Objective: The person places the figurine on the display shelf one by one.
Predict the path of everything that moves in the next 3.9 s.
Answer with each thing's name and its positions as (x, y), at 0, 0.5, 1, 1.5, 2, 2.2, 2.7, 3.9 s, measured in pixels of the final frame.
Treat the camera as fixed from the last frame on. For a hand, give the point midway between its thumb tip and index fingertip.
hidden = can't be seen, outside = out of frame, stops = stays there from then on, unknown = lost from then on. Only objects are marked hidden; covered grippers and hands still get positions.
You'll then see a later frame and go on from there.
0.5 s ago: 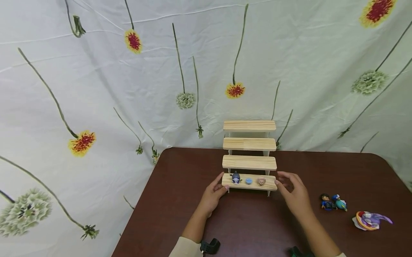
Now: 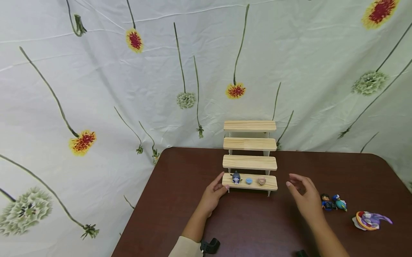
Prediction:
small teal and white figurine: (340, 203) (340, 203) (340, 203) (345, 204) (350, 205) (352, 205) (348, 205) (348, 205)
right hand: (280, 178) (289, 180) (301, 183) (312, 187) (318, 191) (317, 193) (318, 195) (314, 194)

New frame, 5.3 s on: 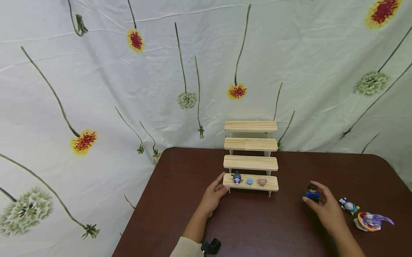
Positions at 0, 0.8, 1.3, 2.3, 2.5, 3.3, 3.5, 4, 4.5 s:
dark-haired figurine in blue top: (313, 193) (305, 186) (298, 183) (283, 173) (279, 172) (266, 167) (264, 165) (255, 163) (250, 159)
right hand: (298, 186) (293, 180) (286, 177) (271, 170) (268, 169) (256, 165) (253, 163) (243, 161) (238, 158)

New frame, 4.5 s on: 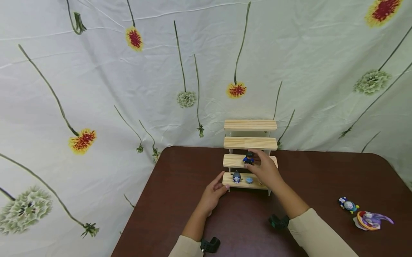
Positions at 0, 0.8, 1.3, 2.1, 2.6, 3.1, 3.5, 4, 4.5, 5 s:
right hand: (238, 157) (237, 156) (237, 156) (246, 152) (254, 152) (264, 155) (271, 158) (282, 162) (299, 165) (316, 168)

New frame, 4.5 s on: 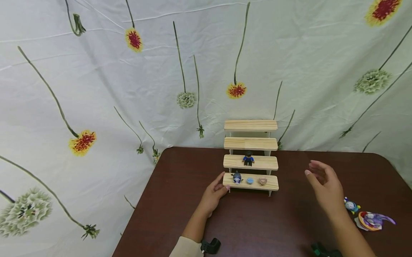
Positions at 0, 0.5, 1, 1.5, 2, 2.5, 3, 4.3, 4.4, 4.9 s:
purple figurine with orange and white base: (371, 221) (371, 221) (371, 221) (371, 221) (371, 221) (371, 221) (371, 220) (347, 210) (344, 209) (340, 206)
small teal and white figurine: (351, 206) (351, 206) (351, 206) (351, 206) (351, 206) (351, 206) (351, 206) (334, 199) (333, 197) (329, 196)
right hand: (300, 165) (317, 168) (335, 172) (357, 180) (372, 189) (370, 200) (361, 208) (331, 201) (329, 201) (325, 196)

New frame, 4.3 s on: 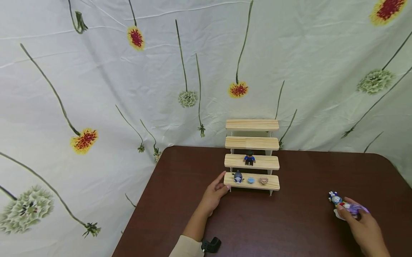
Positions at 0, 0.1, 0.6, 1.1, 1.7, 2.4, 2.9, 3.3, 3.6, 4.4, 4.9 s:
purple figurine with orange and white base: (348, 210) (346, 209) (342, 206) (337, 202) (326, 194) (311, 183) (299, 172) (291, 166) (287, 162) (275, 156) (270, 155)
right hand: (333, 201) (331, 201) (326, 196) (320, 194) (308, 187) (293, 177) (282, 168) (274, 163) (270, 158) (259, 152) (255, 150)

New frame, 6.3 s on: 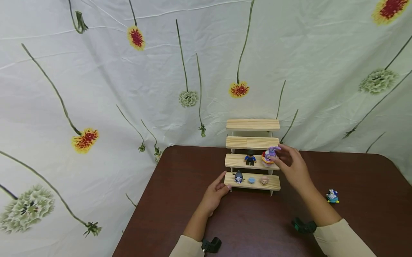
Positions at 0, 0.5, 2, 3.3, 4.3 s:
right hand: (266, 151) (275, 154) (325, 186) (325, 193) (327, 193)

